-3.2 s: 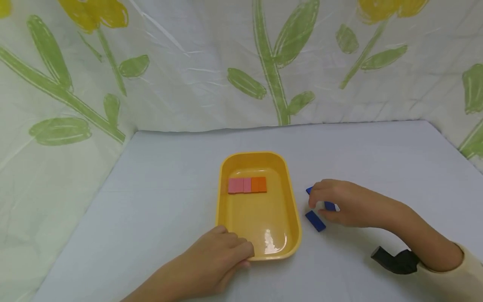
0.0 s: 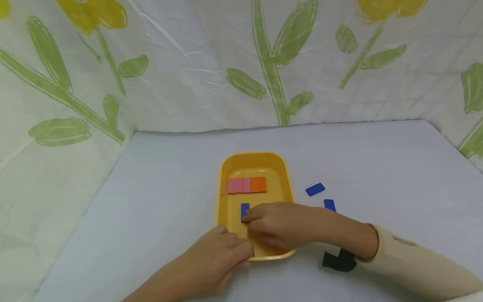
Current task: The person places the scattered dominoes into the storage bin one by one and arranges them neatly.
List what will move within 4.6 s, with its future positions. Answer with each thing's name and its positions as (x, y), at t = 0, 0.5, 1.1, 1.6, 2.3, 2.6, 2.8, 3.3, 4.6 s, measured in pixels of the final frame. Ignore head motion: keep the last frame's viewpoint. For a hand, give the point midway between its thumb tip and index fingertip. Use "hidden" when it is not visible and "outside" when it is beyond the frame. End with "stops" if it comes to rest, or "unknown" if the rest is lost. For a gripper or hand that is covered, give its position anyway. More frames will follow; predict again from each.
blue domino: (245, 212) (233, 207) (232, 200) stops
blue domino: (315, 189) (315, 189) (315, 189) (315, 189) (315, 189) (313, 189) (313, 188) (313, 185) (263, 228)
right hand: (252, 238) (243, 237) (243, 231) (247, 225) (315, 188) (311, 195) (311, 195) (309, 190) (260, 231)

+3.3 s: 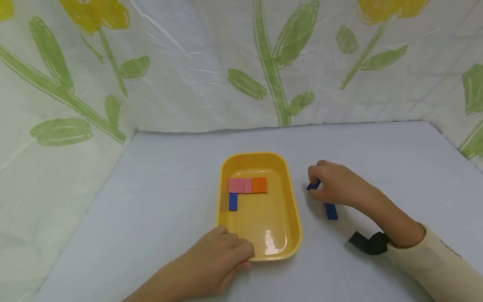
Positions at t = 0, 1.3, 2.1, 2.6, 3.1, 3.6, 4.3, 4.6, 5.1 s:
blue domino: (314, 185) (263, 228) (257, 221) (245, 217) (242, 204) stops
right hand: (310, 191) (261, 231) (260, 243) (255, 240) (250, 231) (249, 230) (263, 217) (290, 210) (329, 216)

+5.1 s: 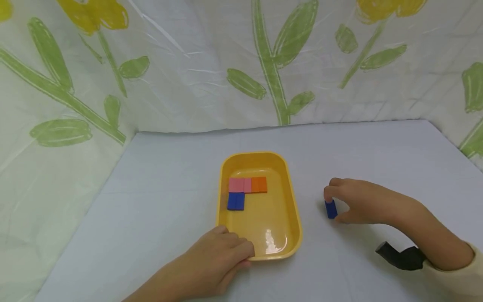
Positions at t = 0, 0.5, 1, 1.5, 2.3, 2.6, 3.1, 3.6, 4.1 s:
blue domino: (331, 209) (331, 210) (325, 206) (293, 214) (263, 232) (259, 232) (257, 227) (249, 212) (248, 203)
right hand: (329, 215) (327, 219) (321, 213) (288, 220) (258, 232) (254, 233) (261, 248) (256, 238) (254, 229)

